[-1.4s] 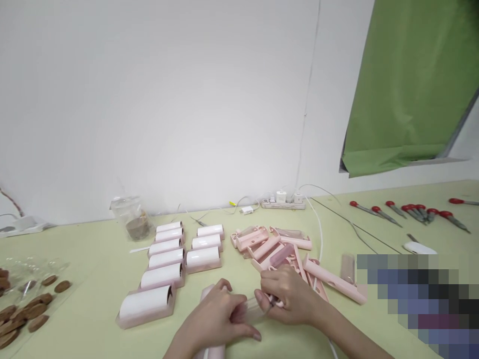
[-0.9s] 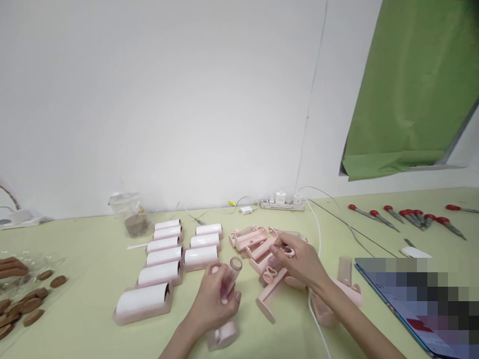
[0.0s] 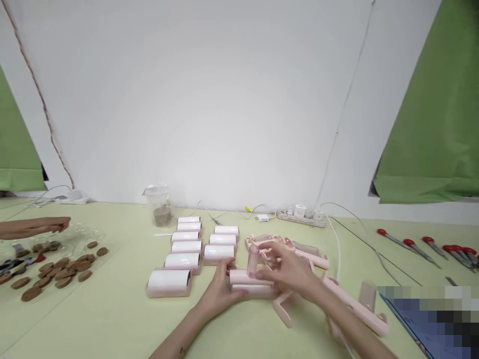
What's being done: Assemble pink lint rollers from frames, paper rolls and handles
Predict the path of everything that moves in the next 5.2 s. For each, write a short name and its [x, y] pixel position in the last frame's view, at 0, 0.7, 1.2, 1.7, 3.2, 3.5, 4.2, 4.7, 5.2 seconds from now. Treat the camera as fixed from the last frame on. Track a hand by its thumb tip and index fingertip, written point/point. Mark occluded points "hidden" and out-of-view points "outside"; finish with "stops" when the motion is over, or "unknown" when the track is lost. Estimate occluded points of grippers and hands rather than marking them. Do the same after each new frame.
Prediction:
white paper roll: [251, 290] [236, 287] [239, 294] [230, 283] [243, 275] [268, 248] [230, 260] [229, 271] [227, 272]
pink roller frame: [251, 277] [249, 283] [253, 296] [243, 282] [256, 288] [281, 265] hidden hidden hidden
translucent pink handle: [253, 260] [269, 273] [298, 251] hidden hidden hidden hidden hidden hidden
slim metal blade tool: hidden hidden hidden hidden hidden hidden [252, 256] [246, 267] [248, 271]
left hand: [245, 293]/[237, 263] [243, 268]/[252, 276] [250, 283]/[250, 293] [238, 271]/[235, 270] [256, 277]/[247, 264] [282, 253]/[267, 242] [239, 263]/[231, 249] [231, 276]/[229, 251] [229, 276]/[227, 252]
right hand: [259, 270]/[262, 250] [266, 273]/[267, 268] [291, 249]/[292, 245] [280, 256]/[272, 252] [267, 277]/[255, 252] [288, 251]/[280, 233] [262, 259]/[255, 258] [256, 273]/[246, 270] [255, 274]/[247, 273]

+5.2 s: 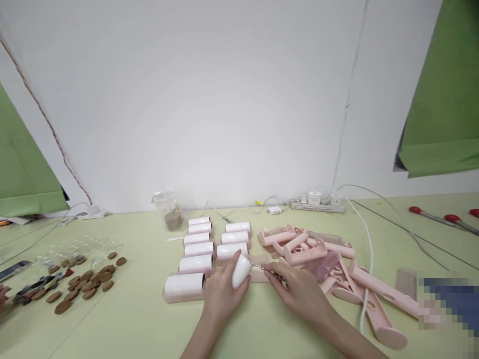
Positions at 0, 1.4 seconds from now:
white paper roll: [241, 270] [236, 261]
slim metal blade tool: [263, 268] [280, 230]
left hand: [243, 275]/[239, 249] [241, 266]/[229, 242]
right hand: [271, 271]/[263, 270] [284, 237]/[281, 235]

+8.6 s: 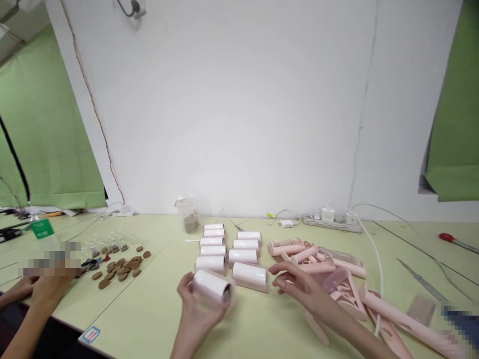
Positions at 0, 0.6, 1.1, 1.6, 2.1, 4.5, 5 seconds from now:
white paper roll: [212, 286] [294, 283] [298, 289] [304, 276] [285, 283] [273, 284] [274, 286]
clear pink roller cover: [210, 300] [288, 291] [282, 275] [246, 299] [235, 284] stops
left hand: [223, 295]/[196, 268] [305, 298]/[309, 247] [298, 277]/[296, 232] [256, 311]/[240, 287] [285, 254]/[293, 259] [276, 251]/[272, 249] [278, 254]/[274, 252]
right hand: [278, 277]/[270, 271] [298, 257]/[283, 257] [299, 264]/[294, 269] [305, 255]/[295, 260] [305, 262]/[297, 253] unknown

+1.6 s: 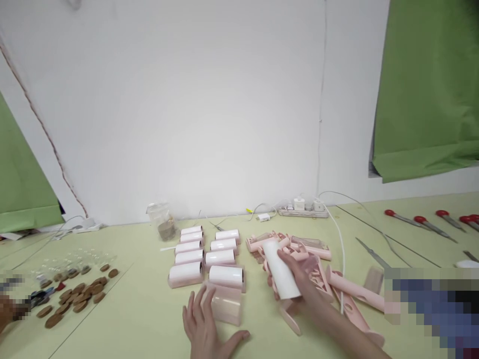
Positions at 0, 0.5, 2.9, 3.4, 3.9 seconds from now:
white paper roll: [281, 269] [264, 280] [253, 283] [254, 285] [257, 275]
clear pink roller cover: [223, 308] [202, 295] stops
left hand: [233, 320]/[216, 297] [257, 254]/[267, 257] [248, 253]/[245, 250] [250, 256]/[248, 253] [243, 256]/[240, 246]

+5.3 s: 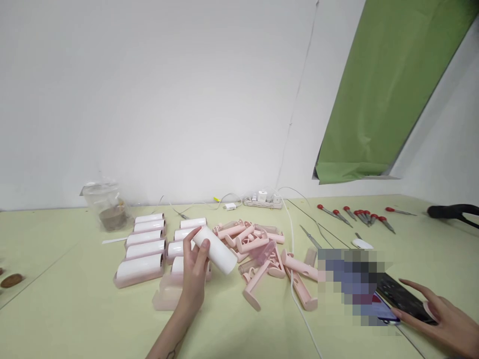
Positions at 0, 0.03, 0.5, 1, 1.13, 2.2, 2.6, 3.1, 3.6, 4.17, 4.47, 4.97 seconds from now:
white paper roll: [215, 250] [215, 250] [214, 250] [215, 250] [216, 249] [247, 268] [250, 269] [287, 228] [285, 228] [249, 249] [234, 253] [232, 249]
black smartphone: hidden hidden hidden [397, 295] [369, 273] hidden hidden hidden hidden hidden hidden hidden
pink roller frame: hidden hidden hidden hidden hidden [232, 233] [232, 233] [232, 233] [234, 226] [231, 264] [230, 276] [221, 266]
left hand: [208, 239]/[200, 228] [208, 239]/[201, 229] [207, 239]/[199, 229] [207, 239]/[200, 229] [210, 240]/[201, 229] [248, 288]/[242, 253] [175, 322]/[176, 306] [231, 244]/[236, 233] [240, 216]/[238, 213] [221, 232]/[239, 227] [210, 243]/[235, 233] [204, 248]/[197, 241]

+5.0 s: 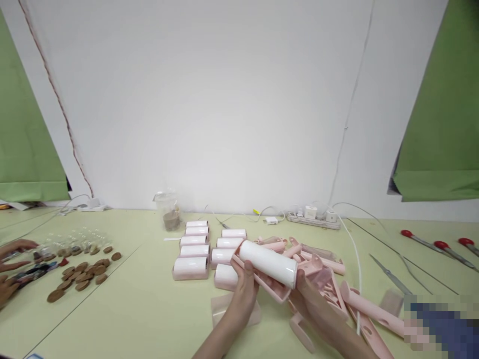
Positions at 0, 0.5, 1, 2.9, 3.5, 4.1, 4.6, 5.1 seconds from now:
white paper roll: [274, 265] [272, 261] [279, 262] [251, 278] [254, 281] [256, 283] [257, 283] [256, 278]
left hand: [245, 258]/[238, 250] [253, 264]/[237, 247] [268, 270]/[250, 250] [257, 262]/[256, 269] [260, 262]/[260, 270] [264, 266]/[265, 275] [266, 268]/[266, 272] [259, 257]/[264, 262]

